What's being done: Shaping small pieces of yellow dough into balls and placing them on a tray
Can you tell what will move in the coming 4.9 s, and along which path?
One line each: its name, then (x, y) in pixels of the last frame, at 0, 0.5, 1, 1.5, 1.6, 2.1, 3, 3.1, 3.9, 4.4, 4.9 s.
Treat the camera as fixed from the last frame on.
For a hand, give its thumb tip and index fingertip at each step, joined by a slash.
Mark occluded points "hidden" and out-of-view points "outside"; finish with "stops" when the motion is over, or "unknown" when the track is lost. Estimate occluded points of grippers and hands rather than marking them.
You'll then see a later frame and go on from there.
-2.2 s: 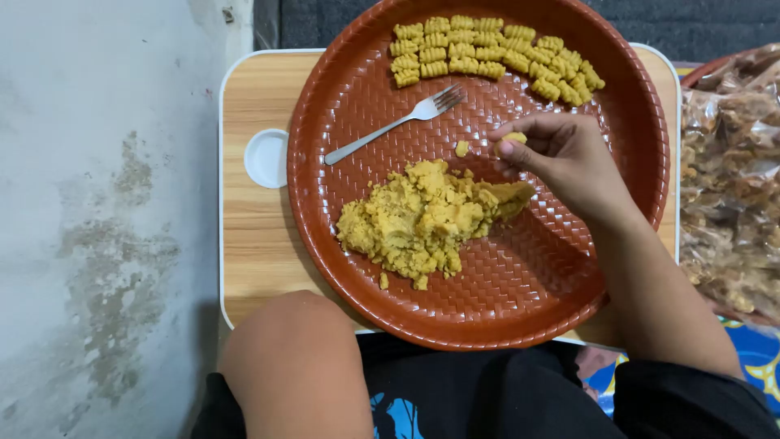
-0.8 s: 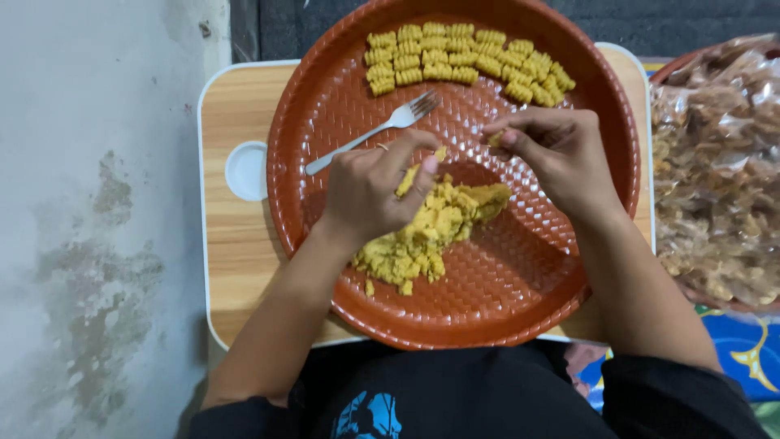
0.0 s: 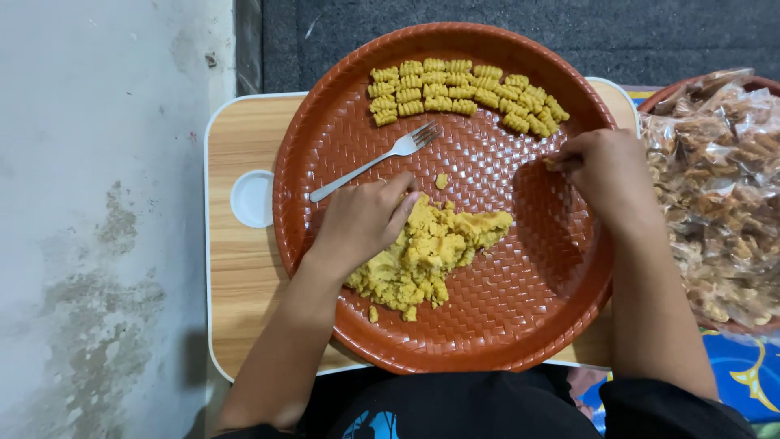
small yellow dough ball: (551, 162) (559, 164) (559, 164) (559, 164) (559, 164) (554, 165) (558, 160) (558, 160) (560, 163) (553, 163) (574, 149)
right hand: (570, 167)/(556, 155) (465, 193)/(446, 189) (504, 209)/(502, 209) (506, 233)/(491, 225) (503, 251)/(487, 223) (567, 166)/(558, 159) (582, 154)/(569, 146) (579, 160)/(567, 150) (562, 177)/(545, 152) (563, 156)/(554, 149) (571, 148)/(566, 133)

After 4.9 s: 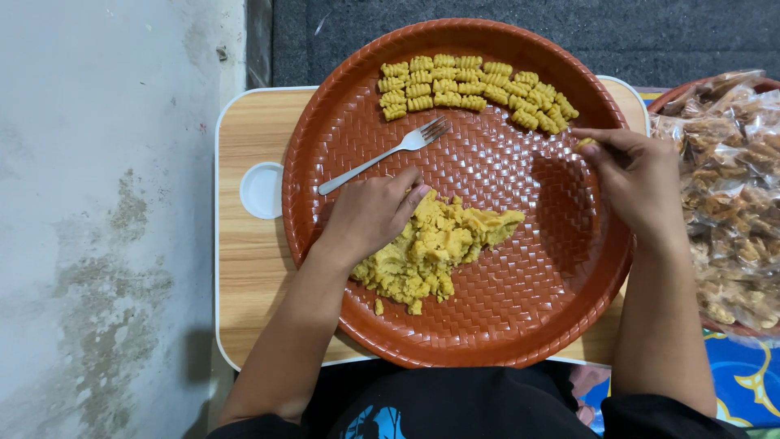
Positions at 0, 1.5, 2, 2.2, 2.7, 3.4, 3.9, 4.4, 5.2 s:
small yellow dough ball: (584, 145) (576, 162) stops
small yellow dough piece: hidden (482, 192) (468, 216) (469, 208) (480, 199) (475, 203) (484, 195) (488, 199) (454, 212)
left hand: (424, 193)/(414, 185) (460, 244)/(450, 224) (456, 226)/(442, 199) (446, 218)/(446, 200) (439, 227)/(447, 219) (447, 216)/(455, 202) (442, 227)/(447, 219) (444, 222)/(430, 229) (448, 224)/(450, 210)
right hand: (580, 145)/(575, 130) (487, 205)/(480, 196) (456, 233)/(445, 213) (460, 224)/(451, 200) (469, 221)/(457, 198) (461, 225)/(452, 197) (473, 217)/(461, 203) (480, 207)/(461, 204) (463, 215)/(460, 204)

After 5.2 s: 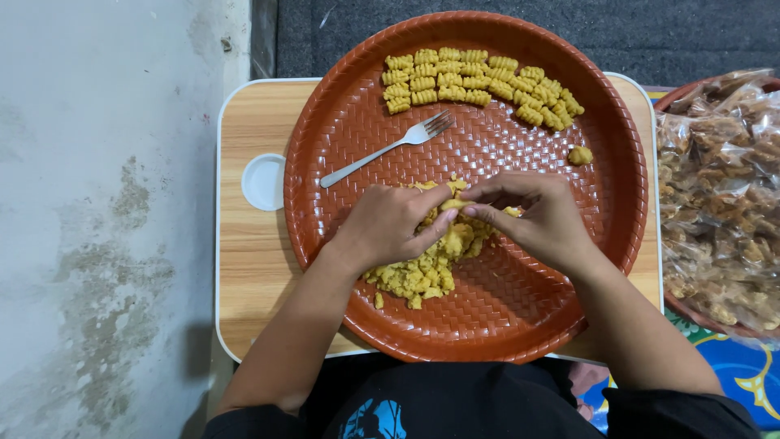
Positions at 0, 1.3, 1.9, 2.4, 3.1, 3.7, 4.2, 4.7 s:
left hand: (451, 217)/(453, 204) (445, 208)/(444, 199) (457, 206)/(451, 194) (456, 209)/(453, 208) (461, 207)/(468, 201) (462, 202)/(467, 204) (464, 208)/(465, 192) (457, 199)/(456, 202)
right hand: (467, 208)/(464, 197) (477, 205)/(460, 209) (473, 198)/(471, 194) (463, 212)/(460, 194) (472, 202)/(467, 204) (475, 198)/(464, 200) (469, 201)/(458, 195) (482, 197)/(472, 187)

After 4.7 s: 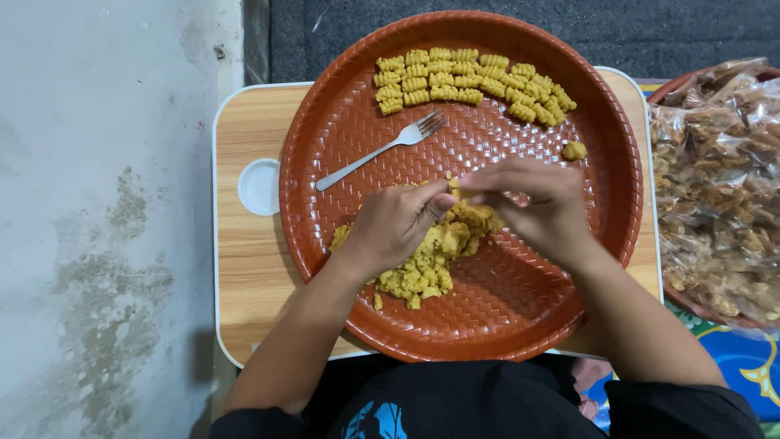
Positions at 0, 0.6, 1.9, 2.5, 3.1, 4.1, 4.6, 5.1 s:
small yellow dough piece: (457, 193) (564, 139) (549, 152) stops
small yellow dough piece: hidden hidden (455, 187) (454, 186) (453, 185) (441, 187) (467, 165) (482, 166)
left hand: (450, 199)/(450, 202) (429, 186)/(420, 189) (422, 183)/(412, 191) stops
right hand: (475, 195)/(464, 186) (566, 144)/(565, 127) (454, 189)/(450, 186) (453, 197)/(446, 190) (457, 190)/(455, 186) (442, 195)/(441, 187) (466, 174)/(458, 165) (486, 179)/(464, 160)

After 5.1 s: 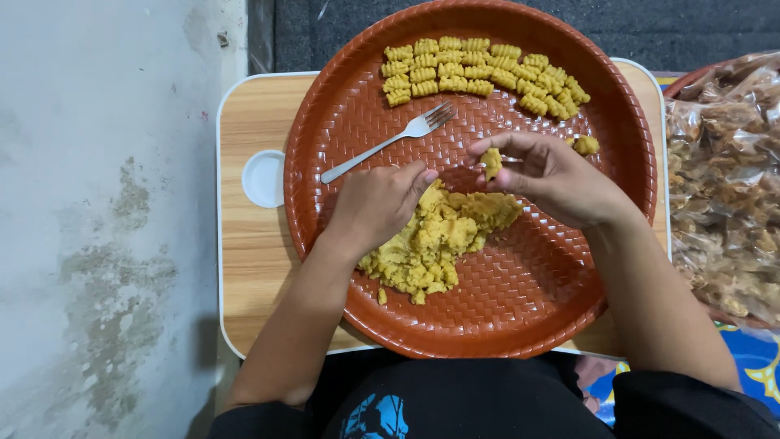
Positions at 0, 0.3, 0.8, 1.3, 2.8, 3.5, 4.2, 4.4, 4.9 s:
small yellow dough piece: (491, 161) (512, 166) (503, 173) (466, 197) (452, 189) (458, 189) (454, 202) (456, 201) (461, 200)
left hand: (432, 177)/(418, 189) (433, 179)/(418, 191) (435, 180)/(420, 192) (460, 205)/(434, 206) (438, 200)/(448, 189) (457, 204)/(456, 202) (466, 213)/(454, 204) (465, 215)/(453, 207) (466, 212)/(452, 216)
right hand: (495, 175)/(472, 154) (503, 175)/(489, 167) (490, 184)/(480, 185) (473, 202)/(453, 187) (464, 199)/(463, 175) (469, 196)/(461, 181) (467, 205)/(456, 189) (468, 202)/(464, 191) (478, 189)/(478, 190)

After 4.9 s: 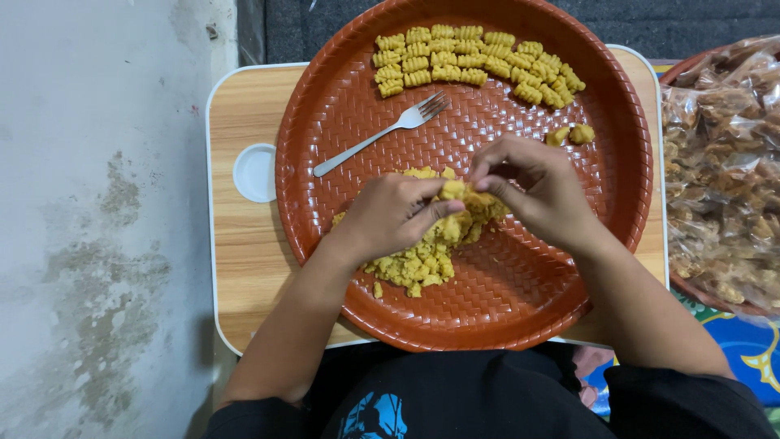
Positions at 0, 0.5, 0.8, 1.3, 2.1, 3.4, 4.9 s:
small yellow dough piece: (557, 135) (557, 135) (557, 135) (557, 135) (557, 135) hidden (454, 178)
small yellow dough piece: (456, 190) (439, 168) (455, 188) (454, 187) (457, 176) (510, 136) (526, 132)
left hand: (461, 202)/(448, 207) (438, 178)/(427, 207) (454, 193)/(445, 217) (449, 186)/(448, 191) (452, 182)/(446, 196) (446, 186)/(437, 183) (446, 182)/(453, 203)
right hand: (473, 179)/(473, 180) (461, 185)/(454, 161) (459, 195)/(452, 185) (459, 189)/(450, 174) (462, 179)/(462, 169) (517, 151)/(519, 132) (467, 184)/(464, 167)

